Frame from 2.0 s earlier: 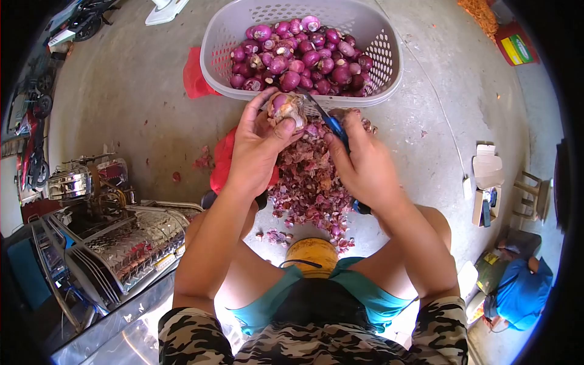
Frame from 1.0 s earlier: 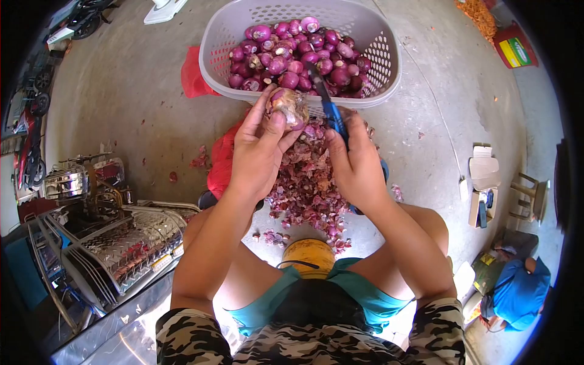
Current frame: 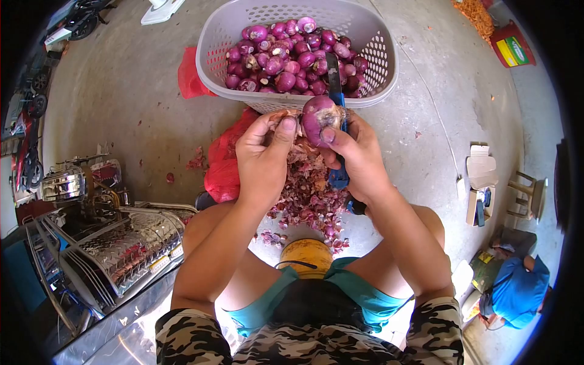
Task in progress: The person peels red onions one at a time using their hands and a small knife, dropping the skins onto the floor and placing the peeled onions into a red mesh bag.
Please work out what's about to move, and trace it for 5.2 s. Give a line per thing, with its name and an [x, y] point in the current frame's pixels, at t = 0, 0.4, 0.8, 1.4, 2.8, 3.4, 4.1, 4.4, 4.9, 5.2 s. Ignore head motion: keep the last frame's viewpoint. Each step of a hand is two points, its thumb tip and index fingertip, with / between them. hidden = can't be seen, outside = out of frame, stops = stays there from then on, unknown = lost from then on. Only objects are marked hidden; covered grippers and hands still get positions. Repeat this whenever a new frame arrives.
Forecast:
small blue-handled knife: [337, 99] [352, 90] [347, 96] [342, 99] [308, 134] [306, 132] [300, 136] [296, 131] [301, 130] [305, 130]
red onion with pale papery skin: [322, 120] [335, 109] [326, 117] [321, 116] [268, 98] [272, 103] [271, 113] [272, 113] [277, 110] [283, 110]
left hand: [288, 122]/[295, 113] [277, 115]/[263, 97] [310, 142]/[307, 130] [322, 136]/[296, 104] [275, 107]/[258, 81] [285, 114]/[263, 90] [272, 109]/[270, 98] [267, 109]/[270, 102] [291, 124]/[272, 96] [298, 130]/[278, 95]
right hand: [318, 131]/[319, 121] [332, 123]/[336, 111] [320, 131]/[336, 117] [325, 124]/[326, 115] [317, 158]/[319, 134] [311, 157]/[320, 142] [310, 161]/[319, 155] [304, 154]/[315, 152] [306, 152]/[316, 148] [310, 150]/[320, 150]

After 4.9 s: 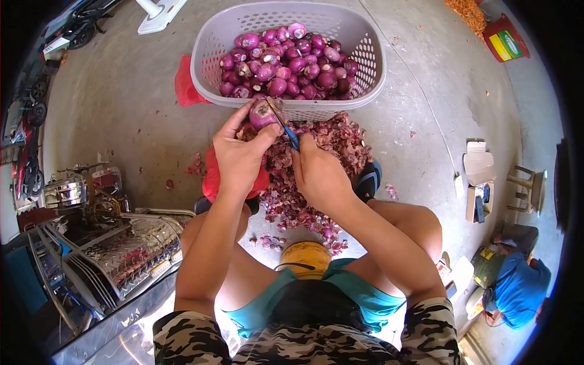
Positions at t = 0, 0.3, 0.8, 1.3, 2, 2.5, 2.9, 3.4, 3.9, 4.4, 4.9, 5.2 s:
small blue-handled knife: [288, 133] [293, 133] [298, 140] [312, 126] [302, 132] [317, 102] [308, 108] [316, 101] [326, 113] [314, 101] [295, 133] [295, 132]
red onion with pale papery skin: [265, 115] [271, 115] [278, 121] [265, 120] [269, 124] [280, 124] [307, 139] [294, 118] [268, 114] [264, 112] stops
left hand: [278, 127]/[260, 102] [285, 133]/[266, 100] [289, 140]/[270, 105] [262, 125]/[257, 101] [281, 143]/[266, 107] [289, 148]/[274, 112] [306, 165]/[291, 122] [276, 118]/[280, 104] [274, 116]/[256, 97] [270, 120]/[252, 93] stops
right hand: [294, 154]/[304, 150] [298, 152]/[308, 151] [300, 159]/[310, 156] [315, 146]/[324, 146] [307, 149]/[315, 144] [300, 138]/[322, 122] [304, 157]/[303, 120] [294, 122]/[299, 114] [311, 139]/[311, 133] [316, 124]/[314, 130] [297, 146]/[303, 146] [298, 147]/[304, 147]

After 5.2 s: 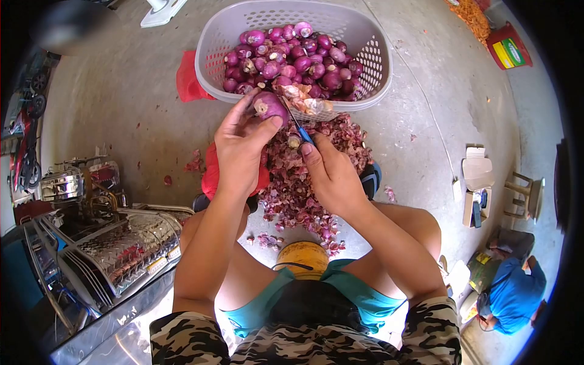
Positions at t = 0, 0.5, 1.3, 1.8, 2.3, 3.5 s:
small blue-handled knife: [302, 132] [298, 133] [298, 141] [304, 141] [310, 132] [333, 103]
red onion with pale papery skin: [270, 109] [269, 111] [274, 125] [287, 139] [254, 93] [260, 90]
left hand: [279, 119]/[259, 90] [278, 122]/[259, 91] [270, 123]/[270, 112] [275, 131]/[281, 125] [252, 84]/[242, 88] [293, 150]/[299, 125]
right hand: [305, 147]/[311, 148] [299, 148]/[306, 150] [299, 157]/[309, 156] [304, 152]/[310, 154] [306, 145]/[314, 143] [326, 127]/[334, 100]

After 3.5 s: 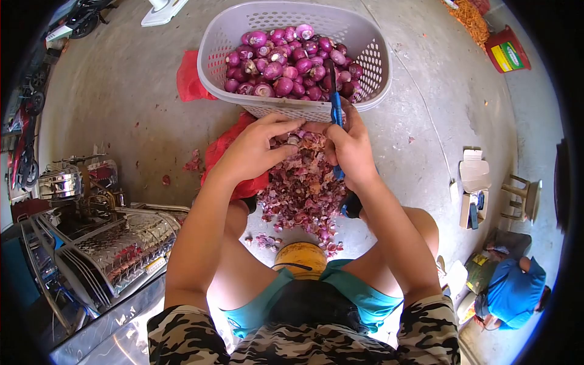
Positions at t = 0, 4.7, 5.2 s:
small blue-handled knife: [335, 104] [314, 117] [308, 120]
left hand: [295, 149]/[302, 125] [236, 138]/[233, 133] [242, 154]/[239, 149]
right hand: [328, 128]/[336, 102] [321, 137]/[329, 124] [315, 143]/[325, 124]

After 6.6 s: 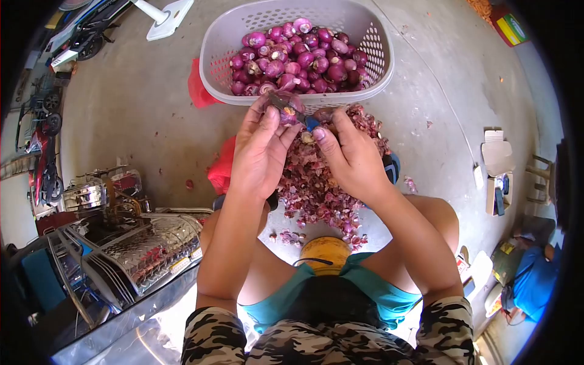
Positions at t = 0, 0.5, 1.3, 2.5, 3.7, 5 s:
small blue-handled knife: [307, 120] [311, 113] [297, 123] [306, 130] [331, 111] [318, 133]
dark red onion: [285, 107] [285, 112] [267, 111] [276, 112] [285, 120] [275, 144]
left hand: [269, 108]/[272, 90] [274, 112]/[277, 96] [268, 114]/[259, 93] [277, 121]/[262, 97] [276, 123]/[274, 100] [283, 152]/[274, 131]
right hand: [316, 135]/[327, 115] [318, 120]/[321, 98] [302, 133]/[304, 120] [314, 139]/[312, 130] [313, 121]/[321, 119] [323, 144]/[338, 130]

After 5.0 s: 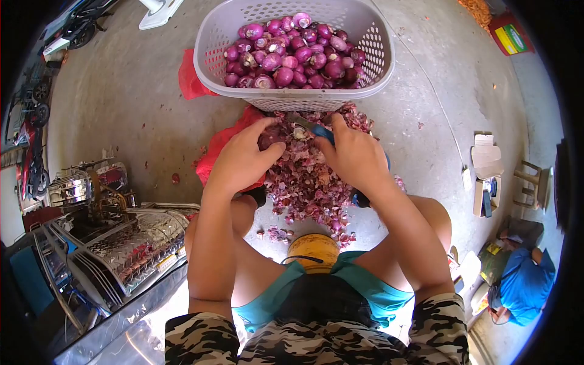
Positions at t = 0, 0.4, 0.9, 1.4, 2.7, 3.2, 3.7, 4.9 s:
small blue-handled knife: [317, 130] [319, 114] [311, 107] [301, 115] [299, 118] [293, 121] [293, 122] [317, 109]
dark red onion: [272, 139] [287, 132] [290, 108] [269, 98] [272, 102] [267, 114] [272, 115] [264, 109]
left hand: [281, 148]/[271, 125] [298, 149]/[279, 98] [298, 120]/[285, 88] [272, 107]/[256, 79] [277, 110]/[262, 82] [266, 114]/[263, 96] [273, 118]/[265, 97] [244, 109]/[262, 95]
right hand: [322, 142]/[338, 127] [303, 129]/[309, 115] [318, 118]/[323, 113] [308, 130]/[318, 128] [302, 130]/[309, 126] [300, 132]/[309, 131] [300, 133]/[308, 132] [318, 130]/[325, 122]

